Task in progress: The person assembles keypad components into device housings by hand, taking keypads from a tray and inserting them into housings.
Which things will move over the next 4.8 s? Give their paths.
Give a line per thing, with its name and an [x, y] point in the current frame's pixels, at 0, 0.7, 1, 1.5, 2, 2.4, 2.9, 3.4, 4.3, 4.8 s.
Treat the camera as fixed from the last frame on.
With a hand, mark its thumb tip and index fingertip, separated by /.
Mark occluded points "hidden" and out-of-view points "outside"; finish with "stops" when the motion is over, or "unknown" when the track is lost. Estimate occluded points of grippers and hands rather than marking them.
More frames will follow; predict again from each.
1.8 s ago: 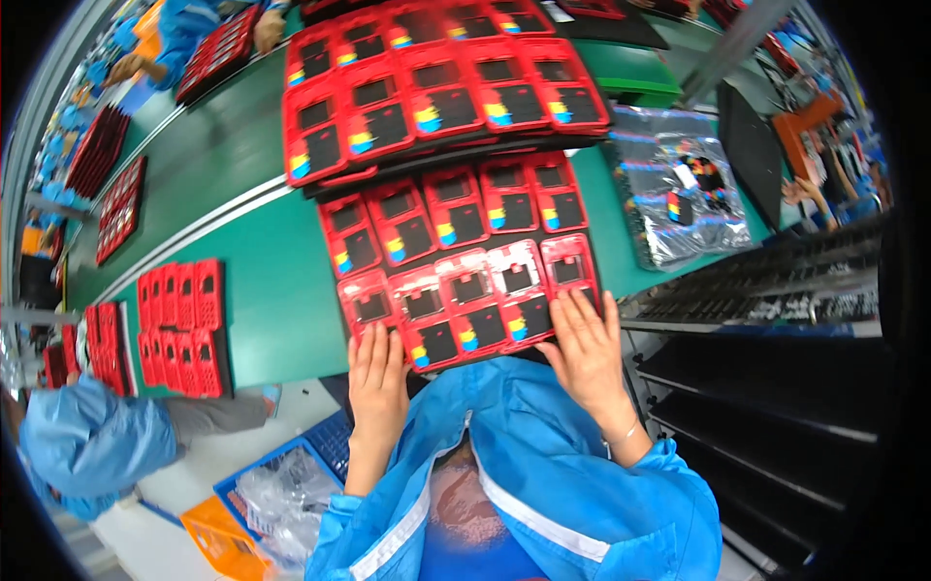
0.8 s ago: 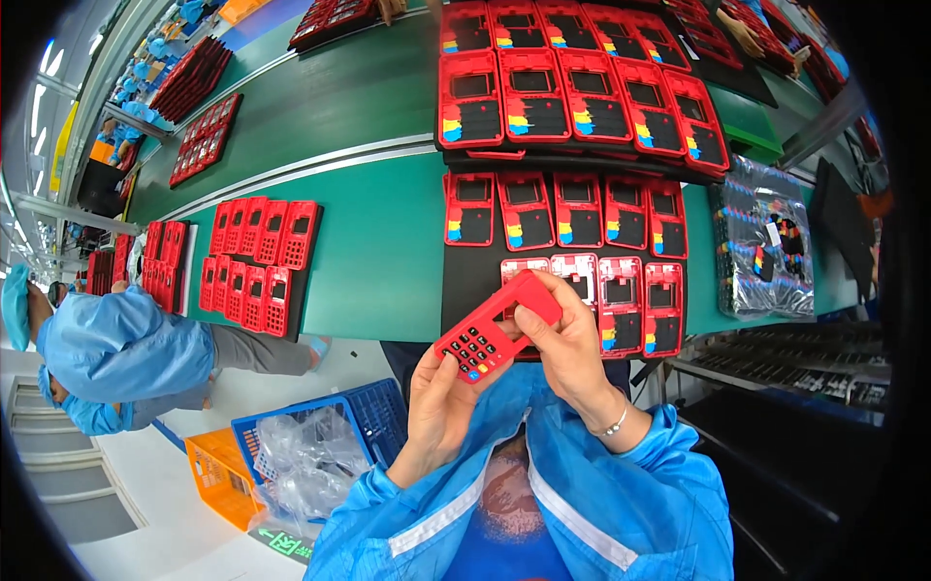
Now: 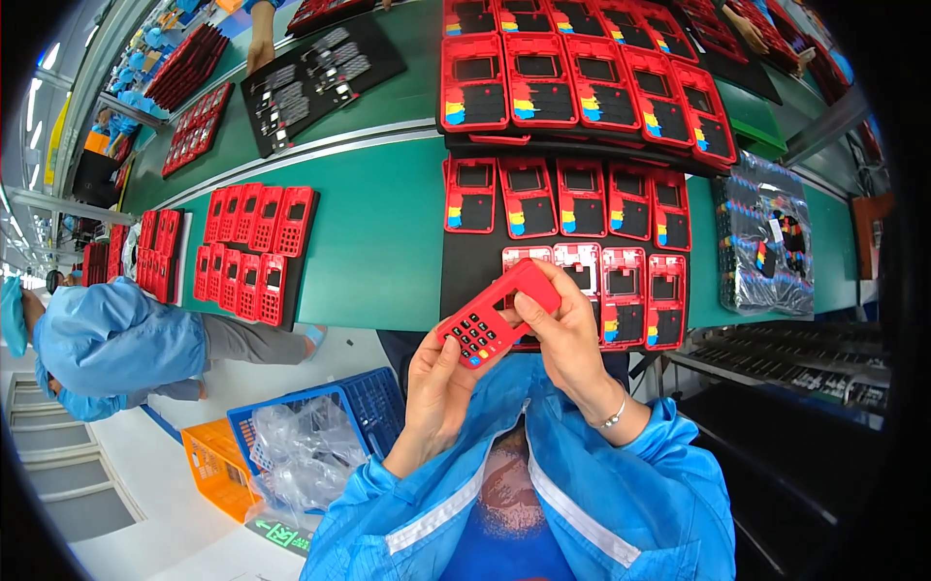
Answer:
red device housing with keypad: [499, 317] [499, 316] [497, 315] [494, 314] [492, 314] [491, 316] [444, 297] [471, 283] [449, 406] [470, 124]
black tray of red housings: [566, 244] [566, 244] [566, 244] [566, 244] [566, 244] [566, 244] [566, 244] [566, 244] [602, 327] [626, 70]
left hand: [450, 335]/[471, 312] [447, 333]/[468, 313] [450, 334]/[466, 314] [449, 337]/[464, 312] [435, 341]/[467, 313] [434, 351]/[460, 327] [433, 350]/[431, 327] [479, 347]/[462, 301] [436, 427]/[393, 359] [439, 165]/[400, 88]
right hand: [518, 299]/[517, 262] [514, 311]/[516, 266] [514, 307]/[515, 266] [511, 304]/[512, 263] [510, 301]/[514, 258] [491, 328]/[508, 256] [577, 317]/[590, 263] [681, 293]/[699, 276] [724, 385]/[753, 341] [769, 162]/[779, 128]

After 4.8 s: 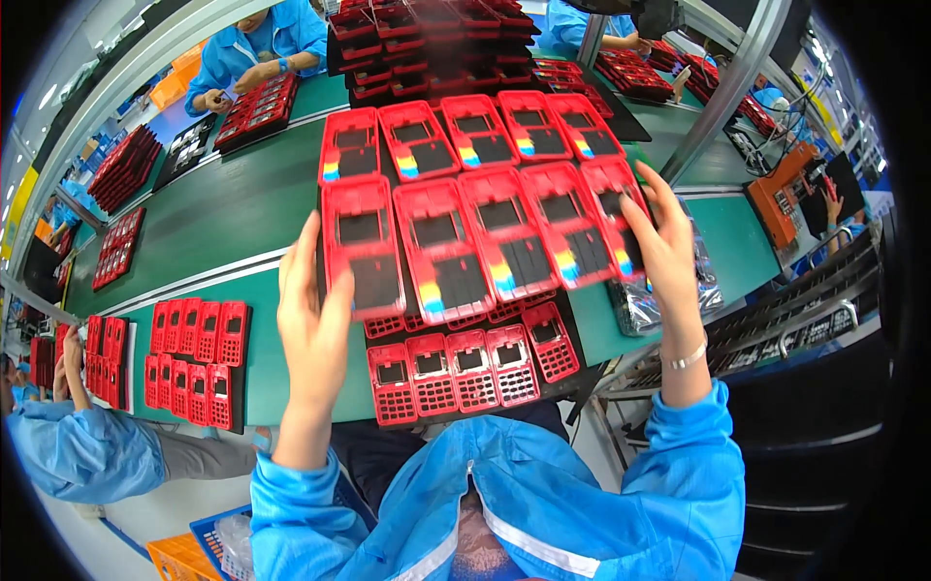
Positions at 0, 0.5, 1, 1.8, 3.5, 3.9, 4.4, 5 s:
red device housing with keypad: [362, 247] [363, 192] stops
black tray of red housings: [484, 171] [460, 135] stops
bunch of black rubber keypads: hidden hidden [680, 248] [677, 246] [400, 393] [380, 407] [364, 416] [367, 414]
black keypad with colored keys: hidden hidden hidden hidden hidden [396, 378] [382, 317] [379, 324]
left hand: [346, 278]/[313, 218] [334, 208]/[325, 187] [327, 345]/[316, 315] [401, 380]/[393, 349] [413, 403]/[398, 370] [379, 406]/[370, 382] [357, 414]/[350, 390] [360, 412]/[354, 390]
right hand: [624, 203]/[634, 169] [573, 145]/[580, 135] [681, 254]/[677, 248] [680, 232]/[689, 222] [428, 397]/[418, 372] [417, 370]/[409, 359] [399, 333]/[388, 320] [394, 338]/[385, 322]

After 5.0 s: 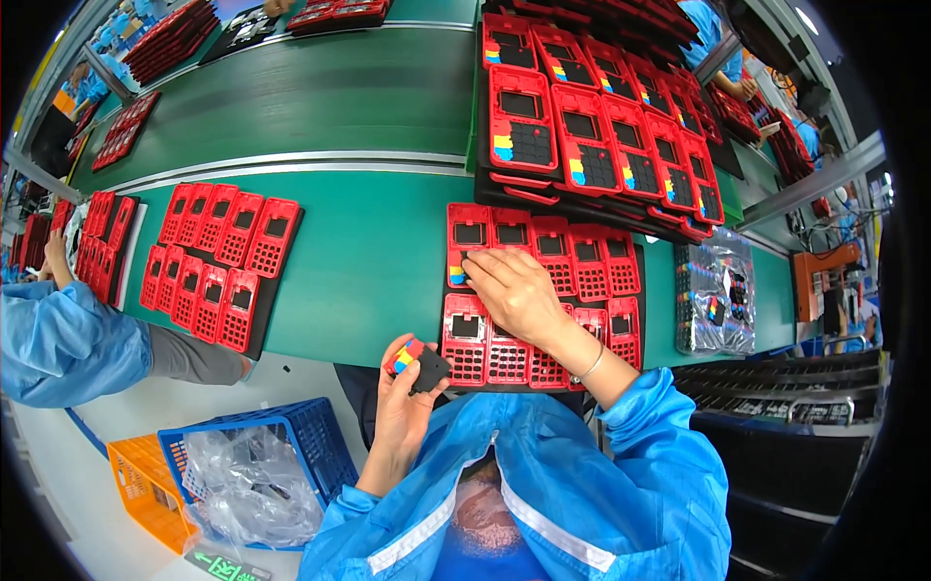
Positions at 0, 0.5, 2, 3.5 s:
bunch of black rubber keypads: [420, 366] [423, 362] [438, 364] [479, 365]
left hand: [415, 363]/[407, 334] [413, 360]/[409, 331] [441, 365]/[430, 333] [479, 364]/[471, 330]
right hand: [474, 288]/[470, 268] [471, 292]/[474, 275] [516, 261]/[513, 244] [524, 355]/[519, 337]

